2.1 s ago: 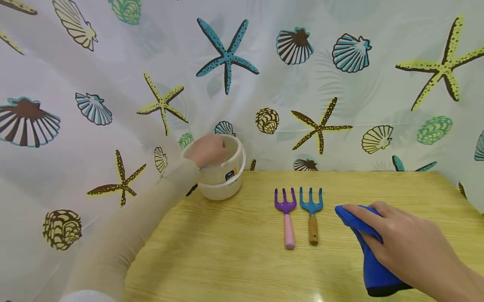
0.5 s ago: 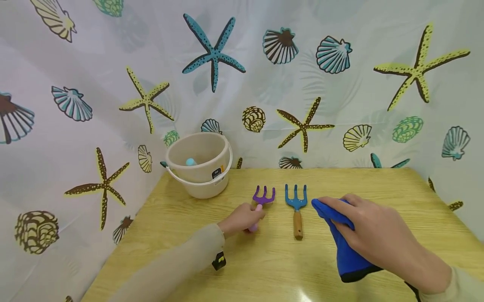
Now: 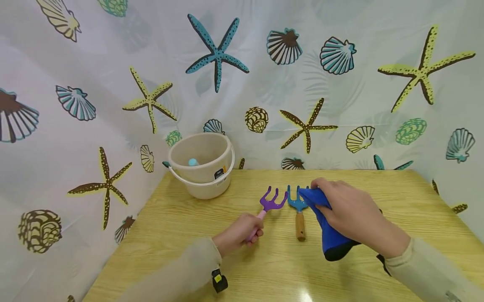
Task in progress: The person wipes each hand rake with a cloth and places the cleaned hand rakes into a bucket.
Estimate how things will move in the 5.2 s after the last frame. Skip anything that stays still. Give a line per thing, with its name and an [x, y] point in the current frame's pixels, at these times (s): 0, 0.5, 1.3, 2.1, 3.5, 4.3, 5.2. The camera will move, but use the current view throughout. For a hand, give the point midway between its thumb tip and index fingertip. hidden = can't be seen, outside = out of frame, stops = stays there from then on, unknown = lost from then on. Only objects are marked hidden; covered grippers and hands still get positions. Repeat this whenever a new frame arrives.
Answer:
purple hand rake with pink handle: [263, 213] [269, 215] [268, 215] [265, 218] [263, 218] [269, 220] [270, 221]
blue cloth with black edge: [329, 226] [302, 222] [298, 216] [283, 213] [280, 212] [284, 216] [293, 219]
left hand: [264, 223] [270, 225] [270, 225] [271, 224] [268, 221] [273, 222] [273, 226]
right hand: [309, 195] [281, 197] [282, 191] [275, 203] [271, 208] [277, 210] [286, 213]

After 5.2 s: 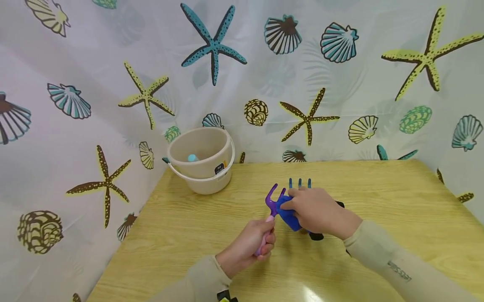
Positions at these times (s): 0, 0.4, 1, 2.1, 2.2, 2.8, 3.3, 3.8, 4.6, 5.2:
blue cloth with black edge: [294, 214] [300, 203] [284, 193] [285, 214] [289, 213] [293, 189] [289, 202] [295, 205] [293, 208] [291, 204]
right hand: [287, 208] [295, 202] [277, 192] [277, 210] [279, 208] [287, 189] [279, 195] [289, 199] [287, 201] [285, 197]

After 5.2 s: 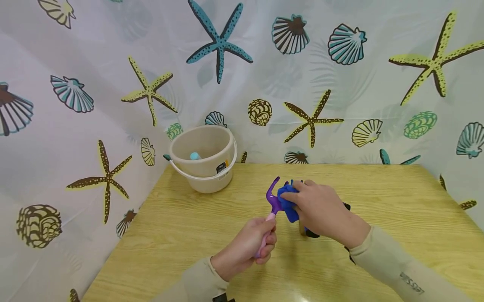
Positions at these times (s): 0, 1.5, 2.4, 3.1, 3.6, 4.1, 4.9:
purple hand rake with pink handle: [271, 216] [279, 223] [275, 220] [272, 217] [273, 220] [275, 224] [279, 225]
blue cloth with black edge: [294, 206] [293, 215] [297, 221] [304, 203] [303, 217] [303, 201] [299, 215]
left hand: [276, 221] [283, 229] [279, 223] [277, 222] [277, 225] [278, 228] [282, 231]
right hand: [288, 199] [285, 206] [289, 211] [299, 201] [296, 210] [296, 199] [291, 210]

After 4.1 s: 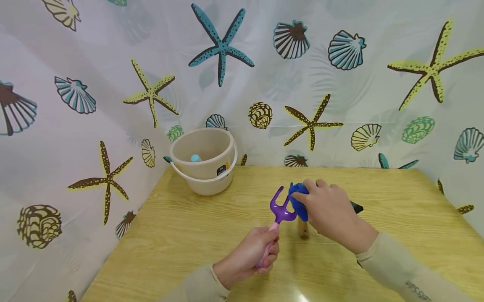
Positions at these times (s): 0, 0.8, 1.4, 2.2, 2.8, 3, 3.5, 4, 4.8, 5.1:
blue cloth with black edge: [303, 203] [299, 217] [286, 210] [290, 207] [293, 222] [300, 226] [293, 220] [305, 227] [308, 224] [307, 224]
right hand: [296, 201] [291, 213] [280, 202] [286, 200] [284, 212] [290, 217] [288, 211] [296, 215] [299, 217] [300, 216]

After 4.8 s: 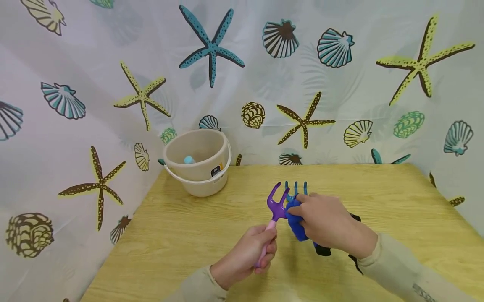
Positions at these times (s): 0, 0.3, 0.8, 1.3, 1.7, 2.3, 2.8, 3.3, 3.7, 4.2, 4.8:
blue cloth with black edge: [301, 222] [301, 222] [297, 210] [299, 194] [286, 211] [285, 193] [285, 212] [282, 210] [287, 221] [291, 204] [284, 204]
right hand: [293, 216] [293, 215] [293, 204] [292, 196] [280, 206] [280, 192] [277, 210] [276, 204] [279, 215] [287, 202] [278, 203]

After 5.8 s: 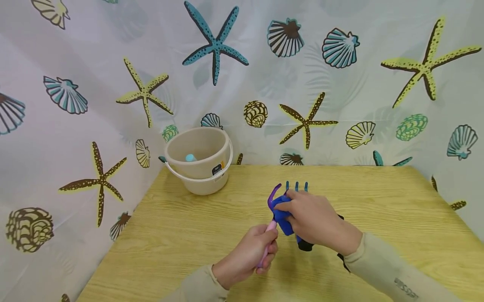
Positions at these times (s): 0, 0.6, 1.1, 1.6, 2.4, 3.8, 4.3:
purple hand rake with pink handle: [272, 225] [275, 228] [277, 229] [273, 226] [274, 228] [269, 214] [269, 219]
blue cloth with black edge: [287, 217] [291, 227] [297, 231] [302, 225] [307, 227] [298, 203] [279, 211]
left hand: [278, 231] [280, 234] [281, 234] [278, 233] [278, 235] [272, 220] [275, 224]
right hand: [281, 210] [284, 220] [285, 225] [295, 219] [300, 218] [288, 187] [271, 203]

